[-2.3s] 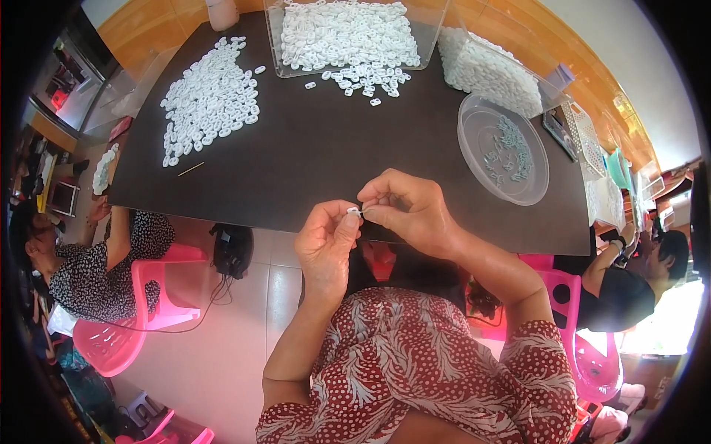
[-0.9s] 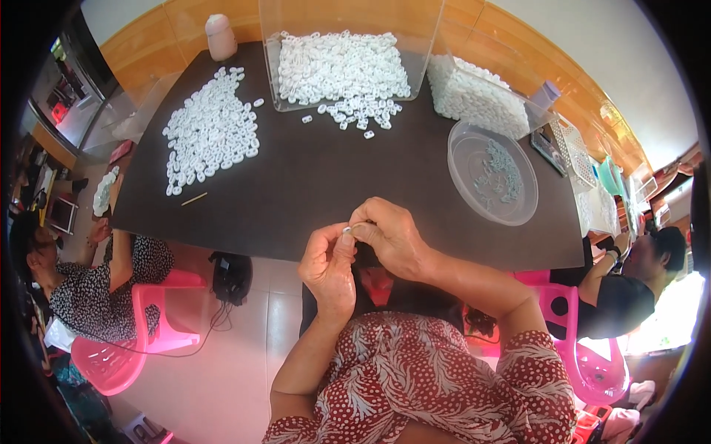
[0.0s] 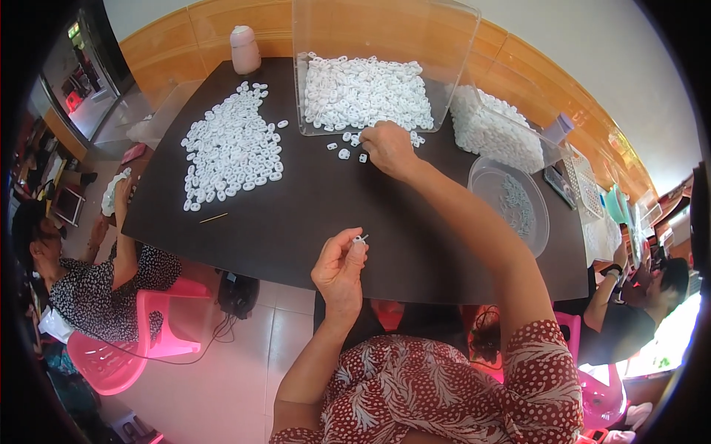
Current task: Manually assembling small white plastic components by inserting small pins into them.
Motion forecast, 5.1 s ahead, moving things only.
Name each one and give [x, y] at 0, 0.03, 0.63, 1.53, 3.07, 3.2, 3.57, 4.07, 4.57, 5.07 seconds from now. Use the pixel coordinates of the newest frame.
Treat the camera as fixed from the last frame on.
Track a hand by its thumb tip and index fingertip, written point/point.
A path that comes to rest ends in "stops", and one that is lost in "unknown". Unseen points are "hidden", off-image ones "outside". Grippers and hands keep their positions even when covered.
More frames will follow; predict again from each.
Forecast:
white plastic two-hole insert: [358, 241] [357, 241] [357, 242] [364, 253] [365, 267] stops
small metal spring pin: [366, 236] [365, 236] [364, 237] [371, 249] [371, 264] [371, 263] [370, 265] [370, 267] [369, 269] hidden
white oval plastic shell: [344, 154] [344, 154] [345, 155] [373, 248] [376, 256] [377, 256] [374, 257] [375, 258] [373, 261] [371, 264]
left hand: [361, 243]/[358, 231] [361, 243]/[358, 231] [360, 244]/[357, 231] [363, 256]/[364, 244] [369, 271]/[365, 260] [368, 271]/[364, 261] [366, 272]/[364, 263] [367, 274]/[363, 264] [367, 275]/[365, 265] [372, 274]/[367, 259]
right hand: [364, 144]/[365, 143] [363, 145]/[363, 144] [351, 154]/[348, 150] [378, 238]/[371, 240] [384, 254]/[376, 248] [385, 252]/[378, 248] [381, 254]/[376, 251] [383, 256]/[377, 252] [381, 261]/[374, 255] [383, 262]/[377, 260]

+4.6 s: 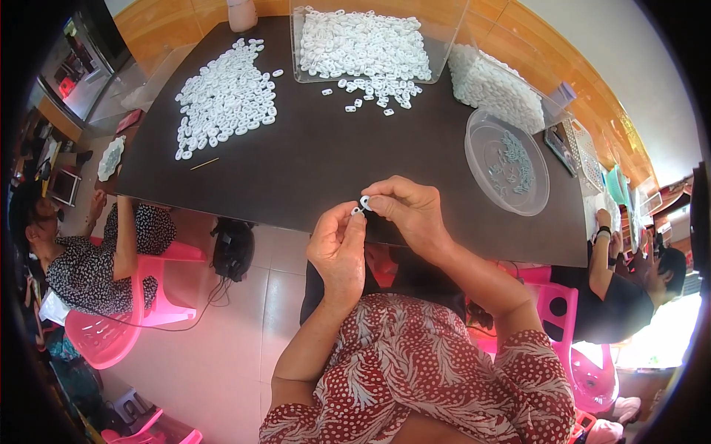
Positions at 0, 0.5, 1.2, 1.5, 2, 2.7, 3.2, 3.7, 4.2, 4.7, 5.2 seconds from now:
white plastic two-hole insert: [357, 212] [359, 211] [369, 213] [372, 214] [373, 215] [373, 226] [368, 226] [368, 230] [367, 225] [436, 171] [519, 61]
white oval plastic shell: [367, 202] [364, 205] [367, 207] [370, 208] [371, 208] [371, 219] [366, 219] [369, 225] [368, 221] [436, 168] [519, 60]
left hand: [360, 215]/[358, 205] [365, 213]/[360, 199] [368, 215]/[363, 195] [370, 213]/[368, 196] [365, 211]/[368, 197] [363, 224]/[365, 210] [355, 222]/[357, 209] [356, 232]/[362, 219] [352, 227]/[360, 220] [343, 151]/[344, 144] [344, 116]/[343, 110]
right hand: [374, 201]/[368, 195] [377, 202]/[371, 200] [380, 203]/[374, 202] [380, 202]/[375, 202] [378, 223]/[375, 201] [376, 231]/[378, 208] [370, 232]/[374, 212] [364, 239]/[377, 213] [365, 227]/[374, 210] [442, 171]/[442, 165] [519, 58]/[519, 55]

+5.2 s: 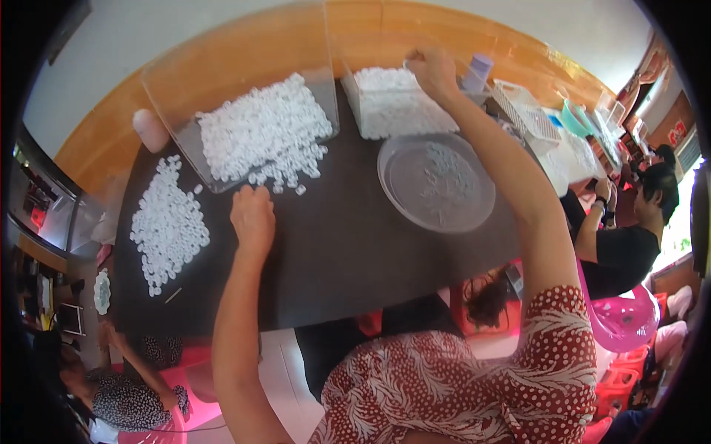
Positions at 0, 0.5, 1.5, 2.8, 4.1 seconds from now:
small metal spring pin: hidden hidden [372, 204] [306, 257] [280, 237]
left hand: [266, 206]/[261, 202] [261, 217]/[256, 214] [307, 269]/[306, 268] [299, 258]/[302, 259] [276, 241]/[280, 243]
right hand: [405, 63]/[405, 59] [430, 155]/[430, 151] [379, 202]/[383, 198] [311, 256]/[308, 245] [284, 236]/[286, 236]

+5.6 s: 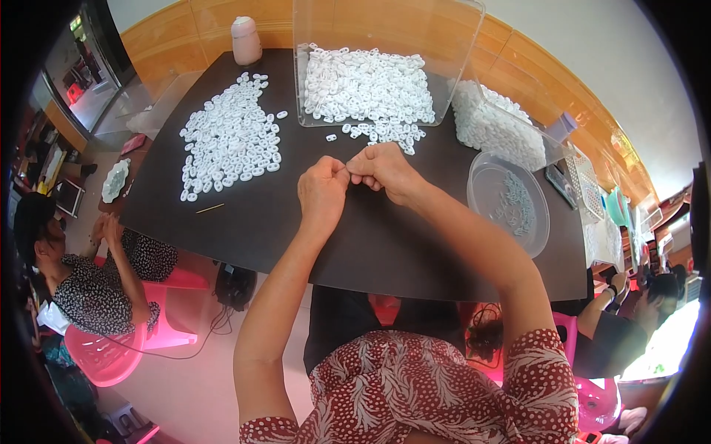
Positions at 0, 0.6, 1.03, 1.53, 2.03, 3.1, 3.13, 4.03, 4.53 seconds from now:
white plastic two-hole insert: hidden hidden hidden hidden [343, 207] [352, 241] [353, 241] [352, 254] [352, 250]
small metal spring pin: [347, 168] [345, 164] [348, 156] [360, 144] [361, 196] [358, 238] [358, 238] [354, 249] [355, 245]
left hand: [345, 170]/[342, 174] [343, 169]/[346, 172] [345, 157]/[342, 163] [341, 154]/[335, 152] [343, 204]/[346, 205] [354, 242]/[356, 240] [354, 242]/[356, 241] [351, 255]/[354, 251] [351, 251]/[352, 246]
right hand: [350, 165]/[355, 171] [349, 163]/[349, 163] [351, 154]/[352, 156] [360, 141]/[366, 148] [367, 191]/[367, 194] [367, 237]/[367, 239] [367, 237]/[366, 240] [363, 248]/[363, 253] [366, 240]/[363, 246]

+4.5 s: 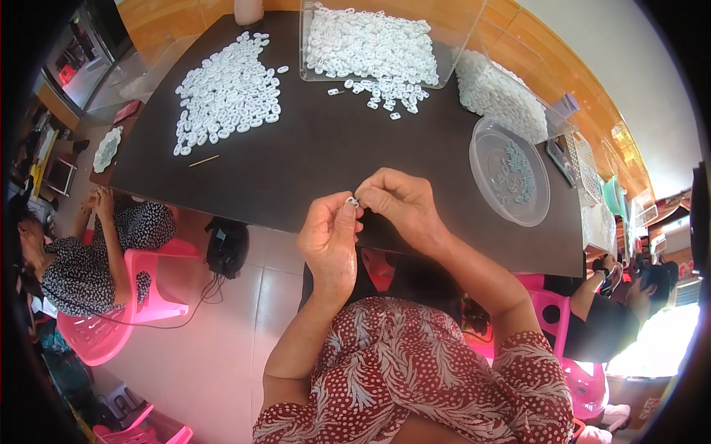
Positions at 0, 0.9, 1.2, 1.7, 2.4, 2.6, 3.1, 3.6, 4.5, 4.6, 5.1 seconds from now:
white plastic two-hole insert: [352, 202] [351, 200] [348, 190] [346, 183] [344, 185] [344, 184] [339, 179] [352, 195] [353, 199] stops
small metal spring pin: [355, 196] [355, 197] [351, 184] [353, 180] [351, 181] [351, 180] [345, 174] [356, 188] [356, 195] [356, 196] hidden
white oval plastic shell: hidden hidden hidden hidden [365, 86] [365, 95] [364, 123] [365, 176] [358, 187] [358, 188] [356, 194]
left hand: [350, 203]/[352, 198] [350, 201]/[351, 196] [344, 189]/[346, 184] [343, 183]/[344, 178] [341, 185]/[343, 178] [341, 185]/[343, 178] [339, 181]/[339, 170] [351, 194]/[350, 183] [355, 201]/[350, 187] stops
right hand: [367, 191]/[363, 199] [363, 194]/[363, 199] [362, 176]/[362, 179] [369, 88]/[354, 81] [363, 104]/[366, 103] [359, 105]/[360, 100] [367, 122]/[365, 117] [372, 174]/[366, 169] [368, 183]/[362, 180] [368, 184]/[362, 182] [367, 191]/[362, 192]

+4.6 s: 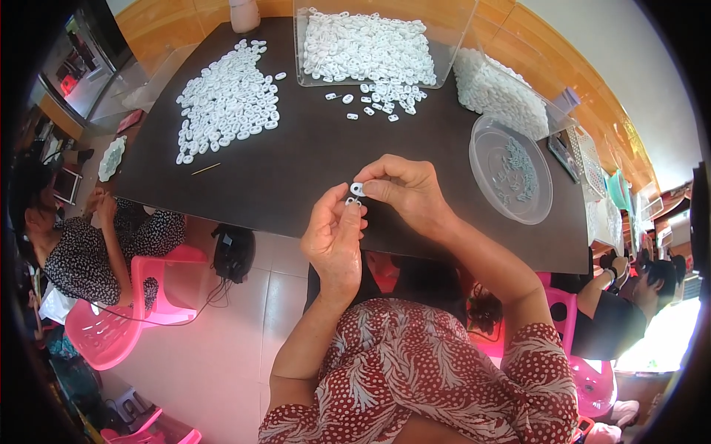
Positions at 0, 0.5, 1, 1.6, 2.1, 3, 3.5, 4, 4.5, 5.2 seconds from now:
white plastic two-hole insert: [353, 202] [358, 202] [353, 207] [359, 212] [359, 215] [354, 221] [355, 227] [356, 232] [358, 238] [359, 247]
white oval plastic shell: [358, 190] [356, 196] [353, 200] [359, 205] [358, 208] [353, 215] [355, 219] [356, 225] [358, 233] [359, 242]
left hand: [355, 204]/[347, 187] [356, 204]/[349, 185] [349, 209]/[346, 189] [350, 214]/[350, 196] [352, 218]/[349, 201] [345, 223]/[344, 210] [343, 225]/[344, 210] [344, 233]/[346, 222] [347, 241]/[350, 230] [351, 249]/[350, 240]
right hand: [367, 186]/[362, 183] [366, 193]/[361, 193] [361, 209]/[356, 199] [369, 216]/[364, 196] [368, 217]/[363, 197] [357, 224]/[358, 202] [353, 232]/[359, 207] [356, 236]/[361, 209] [355, 244]/[361, 218] [355, 250]/[362, 225]

